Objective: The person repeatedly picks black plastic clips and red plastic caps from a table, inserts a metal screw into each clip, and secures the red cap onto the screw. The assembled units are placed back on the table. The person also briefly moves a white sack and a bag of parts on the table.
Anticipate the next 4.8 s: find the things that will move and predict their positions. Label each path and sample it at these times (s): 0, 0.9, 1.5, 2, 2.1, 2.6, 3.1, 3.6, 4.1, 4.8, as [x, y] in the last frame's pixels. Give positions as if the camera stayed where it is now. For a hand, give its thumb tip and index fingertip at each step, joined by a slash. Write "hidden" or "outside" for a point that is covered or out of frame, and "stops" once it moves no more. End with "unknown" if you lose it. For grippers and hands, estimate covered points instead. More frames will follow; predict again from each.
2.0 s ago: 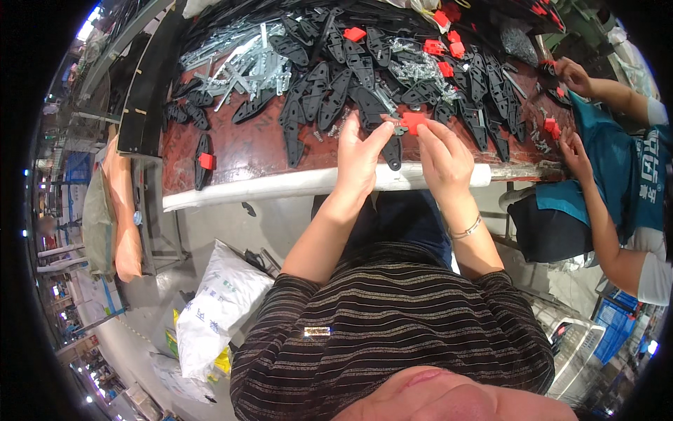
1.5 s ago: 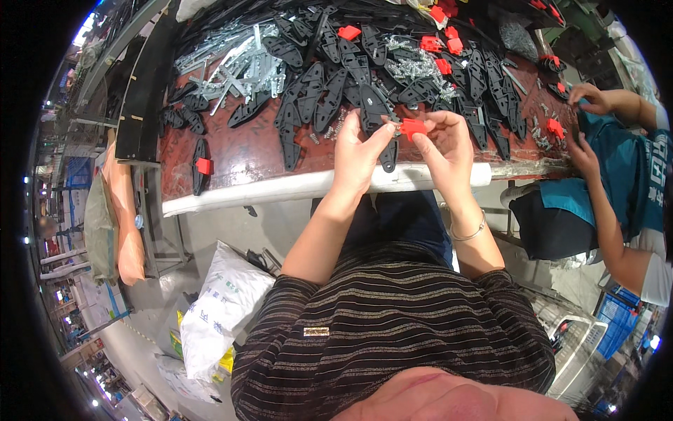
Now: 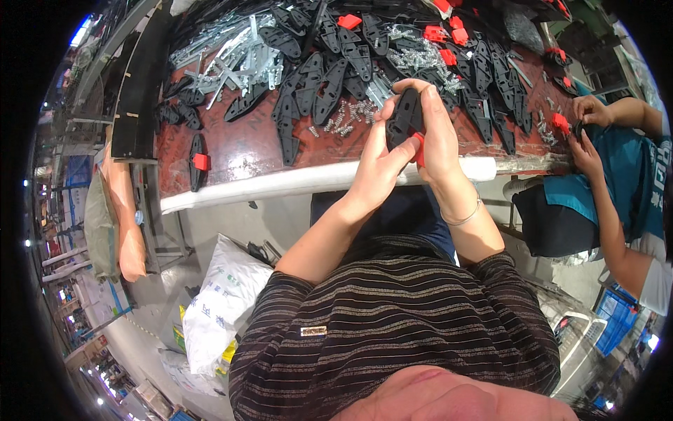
black plastic clip: [405, 121] [215, 144] stops
red plastic cap: [419, 148] [226, 149] [218, 149] stops
black plastic clip: [309, 84] [309, 84] [304, 78] [292, 84] [339, 97] [376, 98] [365, 115] [368, 117] [362, 117] [370, 104]
small metal spring: hidden hidden hidden hidden [372, 120] [391, 100] [379, 115] [378, 117] [373, 119] [378, 107]
left hand: [415, 139]/[402, 103] [223, 148]/[206, 139] [310, 95]/[294, 81] [301, 89]/[292, 80] [344, 113]/[335, 95] [372, 121]/[381, 105] [360, 112]/[373, 115] [360, 114]/[374, 117] [357, 119]/[373, 115] [369, 106]/[373, 107]
right hand: [428, 87]/[400, 88] [392, 136]/[397, 128] [397, 127]/[392, 116] [398, 117]/[400, 110] [380, 124]/[381, 115] [398, 104]/[397, 99] [389, 116]/[387, 112] [387, 121]/[388, 116] [383, 123]/[380, 117] [383, 112]/[384, 110]

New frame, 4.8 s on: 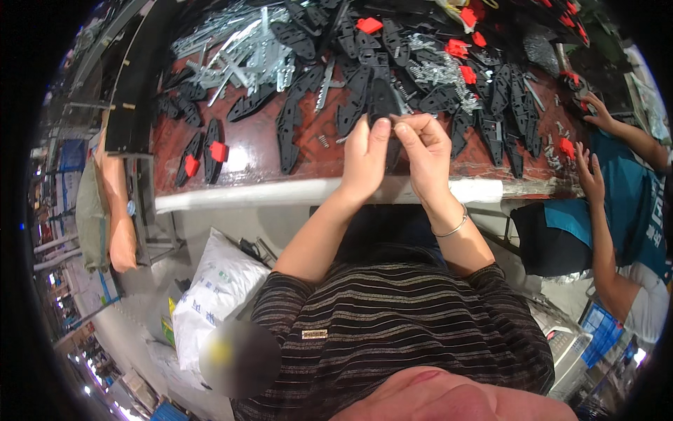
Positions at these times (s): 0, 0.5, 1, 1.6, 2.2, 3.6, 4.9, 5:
black clip with red cap: [190, 161] [190, 161] [190, 161] [190, 161] [190, 161] [182, 173] [178, 162] [178, 162]
black plastic clip: [386, 118] [371, 111] [372, 125] [374, 129] [386, 130] [216, 136] [191, 154] [191, 154]
red plastic cap: [468, 75] [477, 69] [405, 147] [411, 134] [411, 143] [222, 138] [191, 167] [191, 167]
black plastic clip: hidden hidden hidden hidden hidden hidden [386, 57] [362, 74]
left hand: [385, 120]/[387, 119] [377, 112]/[379, 108] [377, 121]/[381, 117] [385, 127]/[385, 119] [396, 135]/[397, 122] [230, 141]/[203, 134] [347, 118]/[345, 98] [375, 95]/[386, 89]
right hand: [399, 127]/[399, 125] [483, 69]/[492, 71] [416, 131]/[416, 114] [414, 136]/[408, 120] [419, 125]/[419, 100] [413, 124]/[417, 110] [412, 82]/[410, 65] [403, 105]/[397, 89]

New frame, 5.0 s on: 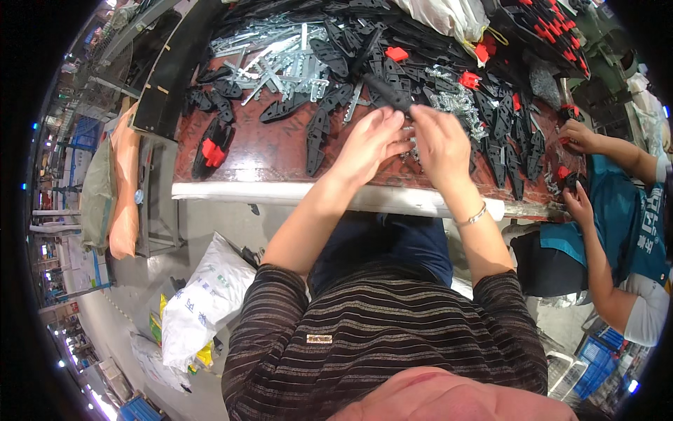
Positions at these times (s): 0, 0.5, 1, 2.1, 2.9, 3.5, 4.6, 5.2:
black plastic clip: [389, 95] [398, 119] [405, 131] [385, 158] [360, 120] [371, 135] [382, 142] [408, 157]
red plastic cap: [396, 54] [396, 54] [396, 54] [396, 54] [395, 125] [411, 144] [401, 145] [407, 167]
small metal spring: hidden [416, 126] [415, 137] [384, 141] [375, 121] [390, 138] hidden hidden
left hand: [399, 114]/[408, 111] [408, 133]/[410, 124] [407, 144]/[408, 142] [374, 132]/[396, 139] [364, 118]/[359, 105] [388, 142]/[368, 125] [393, 145]/[391, 129] [409, 179]/[410, 141]
right hand: [421, 126]/[418, 111] [427, 130]/[444, 107] [424, 138]/[440, 112] [393, 139]/[387, 134] [394, 129]/[394, 114] [409, 149]/[411, 134] [405, 142]/[401, 128] [419, 116]/[404, 130]

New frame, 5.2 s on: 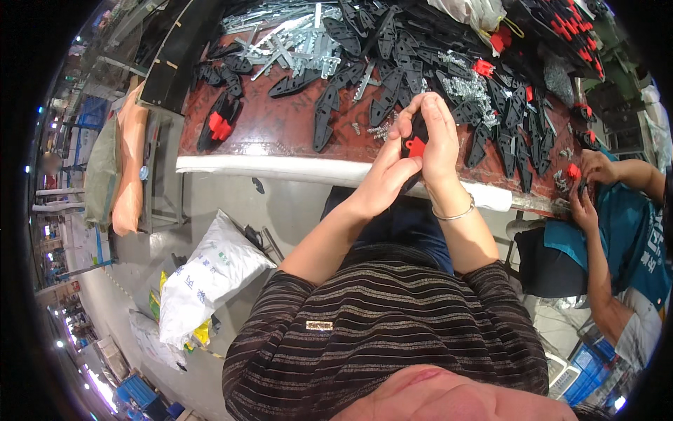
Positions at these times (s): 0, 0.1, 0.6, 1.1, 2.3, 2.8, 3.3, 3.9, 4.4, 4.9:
black plastic clip: [417, 137] [405, 136] [235, 120] [241, 122] [230, 115] stops
red plastic cap: [415, 147] [403, 143] [241, 130] [243, 129] [233, 116] stops
black plastic clip: [325, 116] [325, 116] [325, 116] [325, 116] [327, 106] [440, 151] [444, 145] [446, 126] [436, 102] [433, 105]
red plastic cap: hidden hidden hidden hidden [498, 44] [498, 44] [498, 44] [498, 44] [493, 47] [460, 122]
small metal spring: hidden hidden hidden hidden hidden [443, 149] [447, 148] [448, 132] [443, 112] [442, 111]
left hand: [417, 160]/[420, 123] [410, 150]/[404, 116] [236, 129]/[225, 117] [254, 135]/[225, 111] [328, 115]/[317, 105] [429, 149]/[434, 136] [436, 148]/[438, 136] [445, 131]/[446, 126] [435, 107]/[438, 98] [435, 110]/[433, 97]
right hand: [430, 97]/[414, 110] [415, 97]/[399, 108] [449, 139]/[451, 133] [462, 146]/[470, 139] [468, 137]/[472, 127] [449, 151]/[451, 147] [455, 146]/[455, 144] [449, 134]/[453, 137] [491, 49]/[491, 33] [470, 119]/[462, 109]

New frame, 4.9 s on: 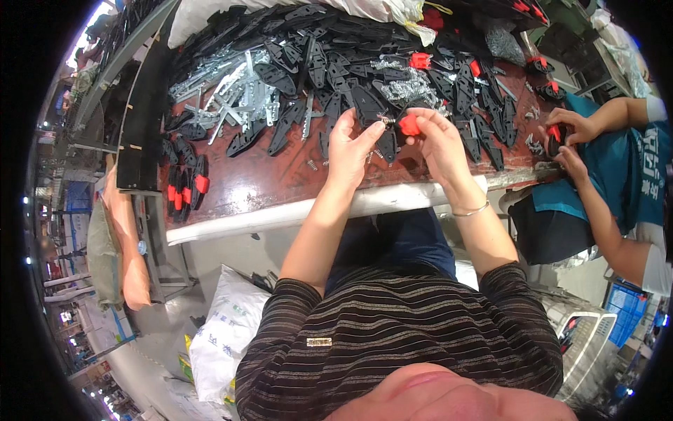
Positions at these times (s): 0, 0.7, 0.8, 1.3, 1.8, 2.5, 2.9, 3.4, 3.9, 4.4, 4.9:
black plastic clip: [375, 119] [374, 145] [373, 146] [386, 160] [408, 167] [213, 187] stops
red plastic cap: [410, 125] [408, 145] [407, 145] [408, 165] [409, 179] [219, 194] [213, 189] [213, 183] stops
red plastic cap: [421, 61] [421, 61] [421, 61] [421, 61] [421, 61] [421, 61] [421, 61] [437, 56] [436, 56] [415, 74] [361, 157]
small metal spring: [388, 121] [386, 142] [383, 143] hidden hidden hidden hidden hidden hidden hidden hidden
left hand: [380, 122]/[376, 110] [384, 147]/[375, 128] [383, 149]/[376, 132] [399, 160]/[388, 132] [414, 186]/[403, 141] [210, 192]/[202, 179] [219, 187]/[199, 173] [273, 190]/[264, 179] [310, 144]/[309, 138] [343, 141]/[353, 136] [363, 161]/[361, 145]
right hand: [419, 118]/[409, 111] [411, 146]/[418, 138] [408, 149]/[416, 141] [419, 139]/[416, 123] [419, 125]/[404, 140] [403, 156]/[404, 149] [419, 81]/[420, 74] [435, 58]/[431, 40] [434, 60]/[440, 48] [429, 85]/[426, 71] [402, 166]/[397, 162]

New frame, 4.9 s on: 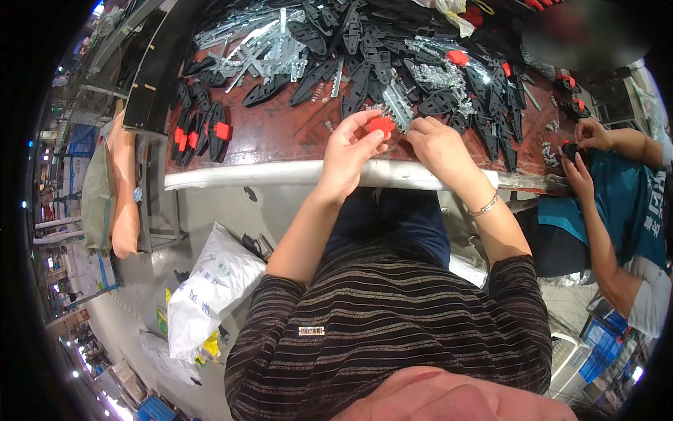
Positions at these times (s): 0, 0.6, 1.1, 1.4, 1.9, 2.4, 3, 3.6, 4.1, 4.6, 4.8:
black plastic clip: [355, 89] [355, 89] [355, 89] [351, 81] [384, 113] [391, 130] [385, 152] [355, 163] [362, 157] stops
red plastic cap: [380, 126] [409, 133] [403, 134] [403, 134] [403, 134] [403, 134] [403, 134] [403, 134] [406, 134] [402, 151] [401, 153]
small metal spring: hidden hidden hidden hidden [420, 127] [401, 129] [386, 154] [368, 156] [377, 150] stops
left hand: [381, 130]/[381, 115] [404, 134]/[406, 122] [335, 86]/[332, 76] [360, 93]/[338, 73] [378, 115]/[384, 97] [387, 136]/[385, 112] [373, 155]/[375, 130] [352, 158]/[356, 142] [364, 153]/[363, 137] [371, 145]/[371, 137] [373, 148]/[372, 138]
right hand: [418, 144]/[413, 139] [432, 128]/[436, 125] [431, 132]/[435, 128] [433, 129]/[437, 126] [428, 129]/[431, 122] [406, 134]/[409, 132] [392, 162]/[398, 150] [406, 141]/[401, 122] [403, 143]/[405, 122] [410, 162]/[404, 162] [410, 164]/[403, 165]

